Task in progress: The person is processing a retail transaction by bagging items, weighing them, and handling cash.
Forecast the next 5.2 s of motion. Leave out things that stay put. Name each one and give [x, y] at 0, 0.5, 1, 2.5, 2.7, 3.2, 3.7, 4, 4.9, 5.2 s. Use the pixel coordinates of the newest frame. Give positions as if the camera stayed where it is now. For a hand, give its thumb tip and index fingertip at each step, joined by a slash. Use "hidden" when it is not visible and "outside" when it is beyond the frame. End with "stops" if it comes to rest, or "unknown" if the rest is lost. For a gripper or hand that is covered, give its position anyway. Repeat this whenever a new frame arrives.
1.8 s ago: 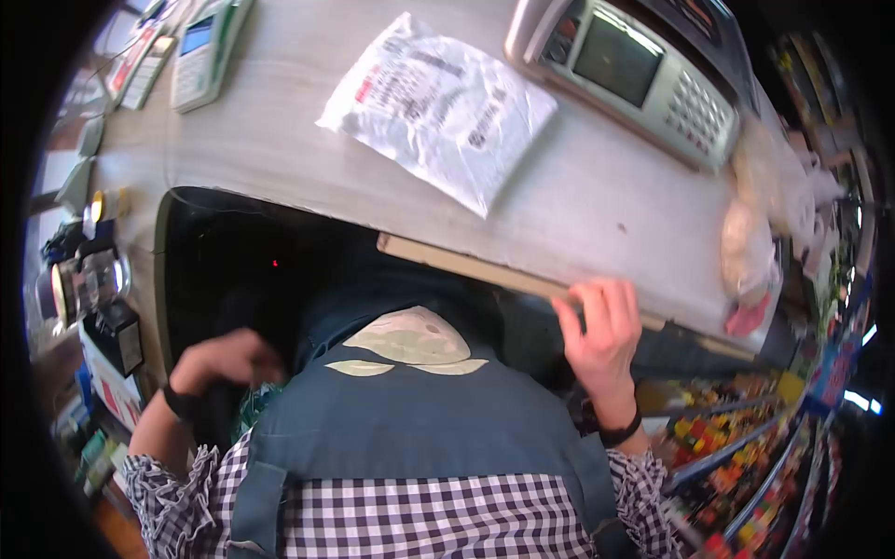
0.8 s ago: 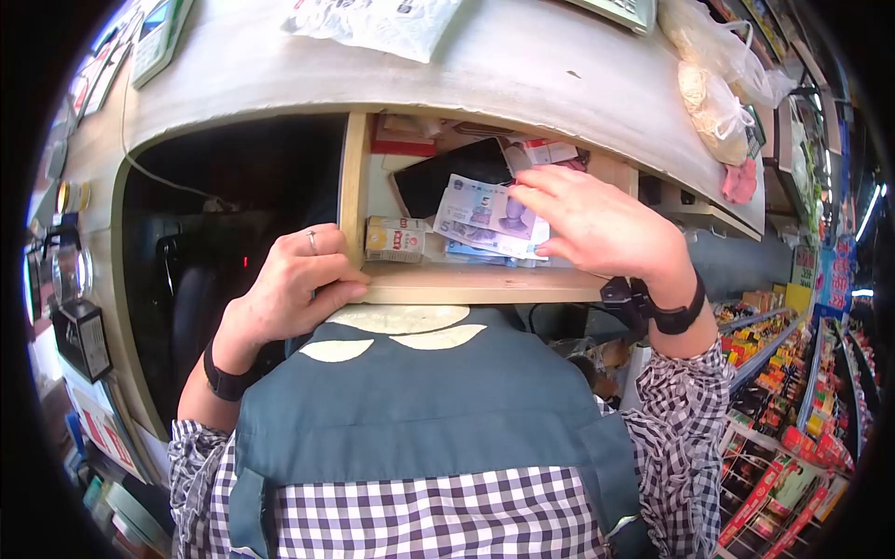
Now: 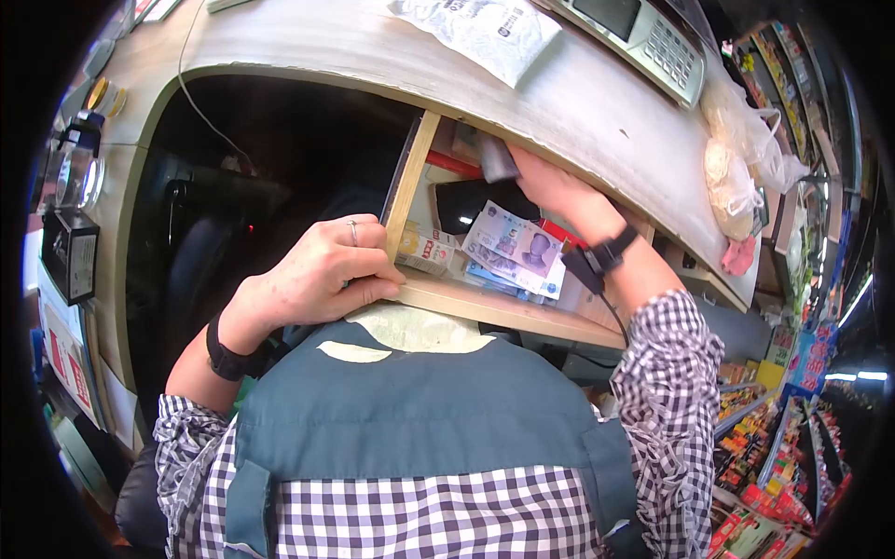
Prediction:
wooden cash drawer: [503, 254] [508, 245] [482, 225] [309, 186] stops
thick stack of banknotes: [495, 157] [474, 141] [484, 161] [318, 84] [294, 52] [299, 64] [270, 83] [304, 72] [253, 80] [265, 97]
yellow binder clip: hidden hidden hidden [355, 72] [340, 41] [338, 79] [572, 76] [558, 62] stops
left hand: [392, 292]/[393, 279] [395, 287]/[388, 276] [374, 266]/[383, 247] [248, 68]/[335, 44] [242, 52]/[300, 29] [296, 67]/[298, 44] [227, 88]/[290, 66] [293, 68]/[313, 49] [232, 72]/[311, 44] [214, 83]/[314, 43]
right hand: [524, 167]/[508, 130] [472, 173]/[472, 128] [510, 189]/[499, 157] [397, 23]/[374, 27] [387, 6]/[369, 5] [317, 40]/[357, 51] [569, 31]/[579, 68] [361, 59]/outside [270, 132]/[268, 51] [273, 121]/[295, 54]

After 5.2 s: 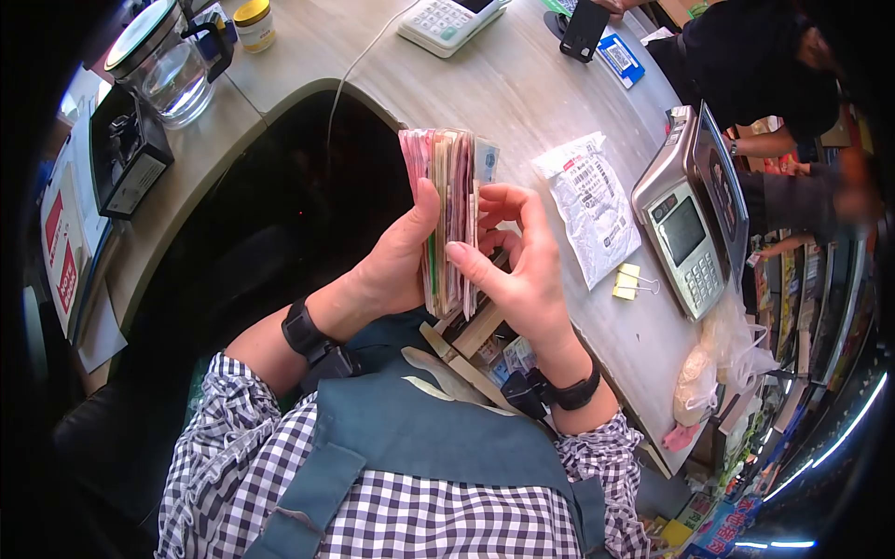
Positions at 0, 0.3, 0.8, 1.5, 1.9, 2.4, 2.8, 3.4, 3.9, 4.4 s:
thick stack of banknotes: [447, 221] [447, 219] [451, 213] [432, 212] [428, 214] [422, 209] [417, 204] [411, 191] [420, 186] [457, 213]
few brown and blue banknotes: hidden hidden hidden hidden hidden [483, 179] [571, 116] [616, 91] [608, 89] [608, 89]
left hand: [417, 173]/[503, 196] [423, 174]/[502, 192] [428, 177]/[490, 182] [440, 187]/[481, 184] [423, 182]/[485, 186] [432, 186]/[473, 176] [423, 173]/[466, 157] [407, 171]/[452, 152] [409, 168]/[455, 154] [435, 184]/[490, 181]
right hand: [448, 251]/[485, 194] [488, 233]/[501, 179] [445, 252]/[490, 213] [425, 266]/[483, 180] [441, 250]/[484, 186] [468, 225]/[479, 202] [582, 167]/[589, 161] [623, 127]/[629, 117] [597, 142]/[610, 119] [583, 190]/[600, 141]

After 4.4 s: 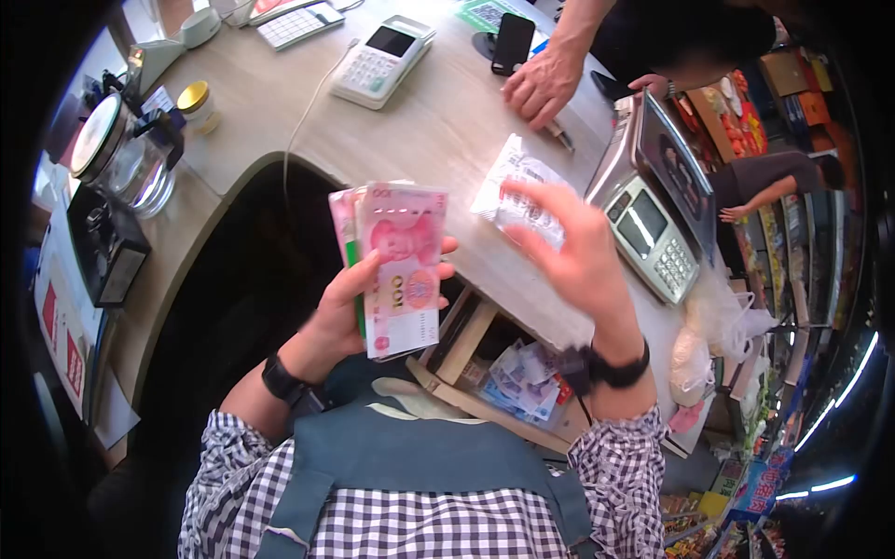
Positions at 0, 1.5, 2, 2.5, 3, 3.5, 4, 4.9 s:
thick stack of banknotes: [396, 268] [440, 326] [439, 329] [438, 332] [431, 331] [423, 329] stops
left hand: [366, 250]/[424, 228] [437, 325]/[448, 299] [436, 323]/[444, 311] [435, 330]/[441, 314] [429, 332]/[437, 310] [418, 328]/[426, 307] stops
right hand: [514, 217]/[524, 165] [552, 379]/[549, 367] [538, 417]/[527, 388] [530, 401]/[509, 385] [529, 391]/[508, 381] [518, 396]/[511, 385] [528, 394]/[522, 384] [515, 402]/[516, 388]

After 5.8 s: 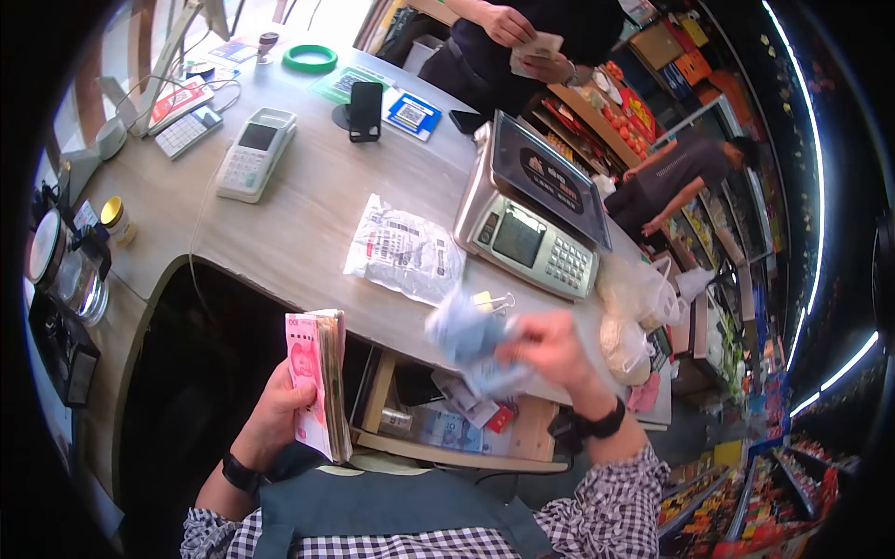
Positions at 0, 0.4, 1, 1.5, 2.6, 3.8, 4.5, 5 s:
blue ten-yuan banknotes: [473, 340] [499, 216] [480, 219] [469, 222] [466, 219] [538, 170] [541, 179] [541, 179]
right hand: [502, 350]/[498, 347] [510, 225]/[513, 220] [490, 217]/[502, 221] [479, 222]/[490, 228] [480, 214]/[492, 217] [549, 174]/[556, 172] [542, 254]/[546, 262] [516, 315]/[526, 323]

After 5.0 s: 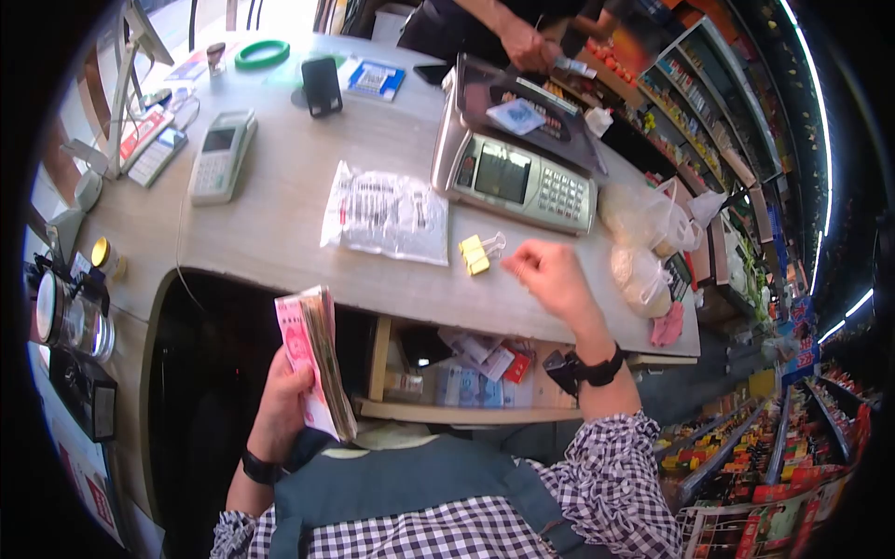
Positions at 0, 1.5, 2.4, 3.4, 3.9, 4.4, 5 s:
thick stack of banknotes: [316, 363] [321, 349] [304, 337] [311, 337] [317, 329] [478, 350] hidden
yellow binder clip: [475, 254] [365, 338] [353, 343] [335, 347] [353, 366] [494, 323] hidden
left hand: [307, 362]/[318, 349] [326, 352]/[331, 308] [318, 349]/[298, 310] [310, 356]/[313, 308] [334, 363]/[321, 299] [364, 417]/[372, 370] [361, 435]/[364, 413]
right hand: [507, 256]/[520, 263] [361, 359]/[367, 318] [374, 357]/[389, 343] [364, 383]/[352, 334] [335, 421]/[337, 337] [485, 350]/[455, 333] [433, 313]/[426, 313]

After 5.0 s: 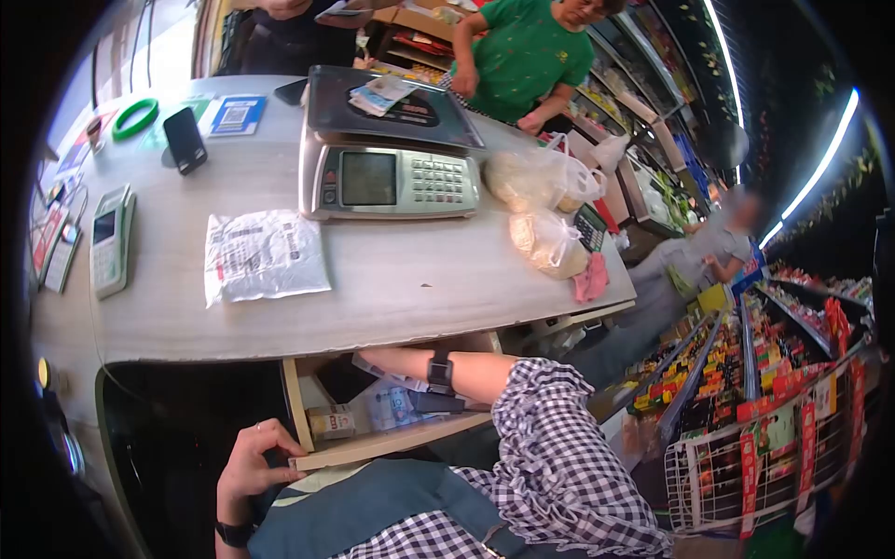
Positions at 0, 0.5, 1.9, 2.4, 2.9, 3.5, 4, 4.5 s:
wooden cash drawer: [392, 408] [389, 391] [403, 358] stops
white plastic mail parcel: [266, 256] [266, 256] [266, 256] [266, 256] [243, 256] [197, 238] stops
left hand: [308, 480]/[301, 458] [300, 452]/[262, 440] [300, 371]/[283, 343] [301, 370]/[292, 335] [256, 341]/[255, 257] [323, 305]/[316, 266] [556, 312]/[542, 278] [564, 326]/[549, 284]
right hand: [341, 338]/[336, 340] [469, 429]/[411, 393] [574, 256]/[579, 244] [580, 255]/[586, 243] [570, 270]/[577, 251] [576, 222]/[578, 209] [552, 163]/[549, 162] [546, 146]/[549, 152]

